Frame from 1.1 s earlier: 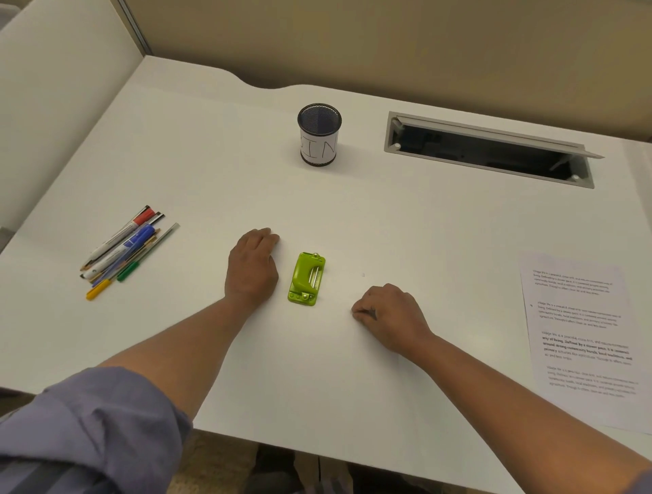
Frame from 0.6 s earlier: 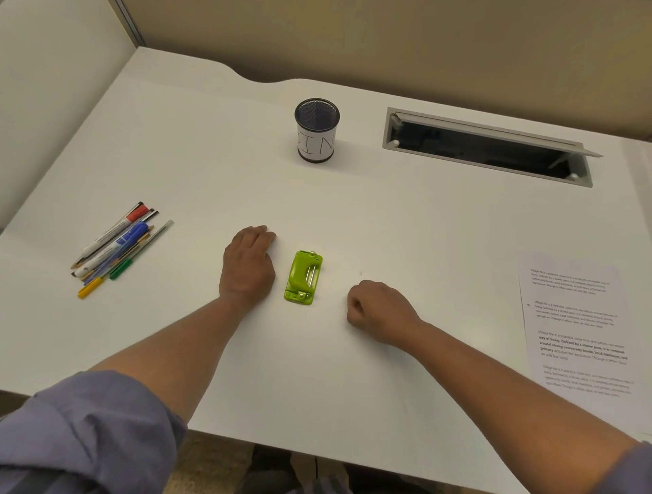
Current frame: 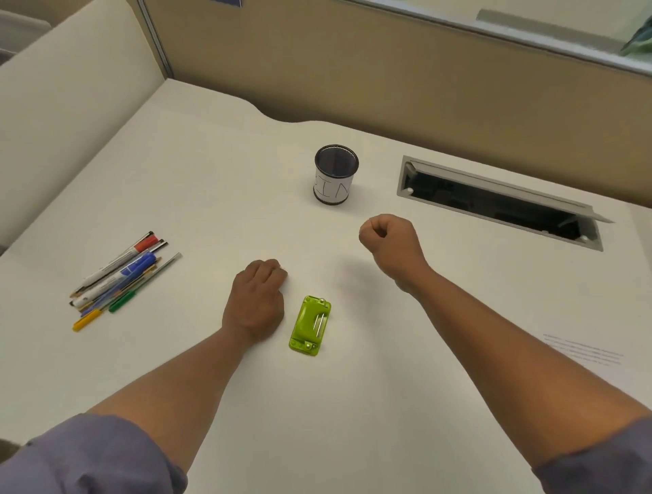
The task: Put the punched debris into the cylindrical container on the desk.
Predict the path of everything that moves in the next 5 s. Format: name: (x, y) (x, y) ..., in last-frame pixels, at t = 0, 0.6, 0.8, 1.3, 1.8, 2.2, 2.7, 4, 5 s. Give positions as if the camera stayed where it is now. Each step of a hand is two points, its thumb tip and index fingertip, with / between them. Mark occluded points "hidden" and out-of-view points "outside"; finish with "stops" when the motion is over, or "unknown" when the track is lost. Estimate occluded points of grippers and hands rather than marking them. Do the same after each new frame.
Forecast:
tiny white paper punch-out: hidden hidden hidden hidden (368, 317) hidden hidden (338, 167) hidden
right hand: (364, 231)/(361, 236) (344, 162)/(341, 170) (346, 160)/(338, 165) (356, 217)/(351, 216) (383, 326)/(383, 330) (377, 323)/(388, 333) (380, 321)/(382, 329) (351, 156)/(345, 165) (345, 170)/(340, 164)

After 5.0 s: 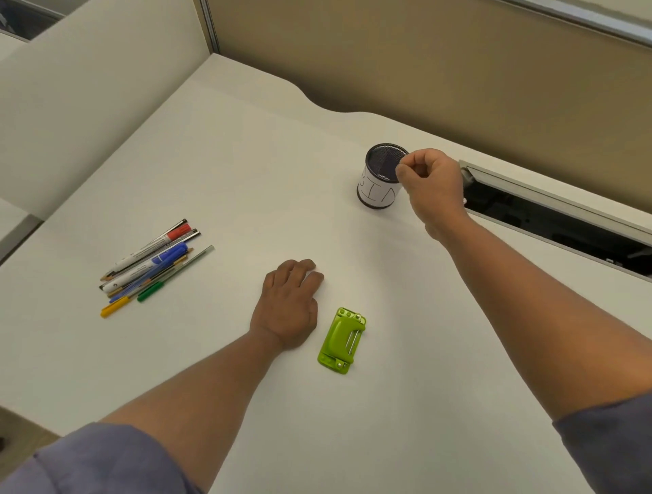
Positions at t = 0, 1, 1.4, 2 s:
green hole punch: (342, 340) (342, 337) (374, 321) (473, 283)
left hand: (305, 303)/(314, 282) (349, 357)/(334, 350) (374, 328)/(377, 314) (468, 278)/(470, 269)
right hand: (402, 176)/(398, 169) (355, 338)/(346, 312) (387, 332)/(386, 307) (478, 306)/(488, 281)

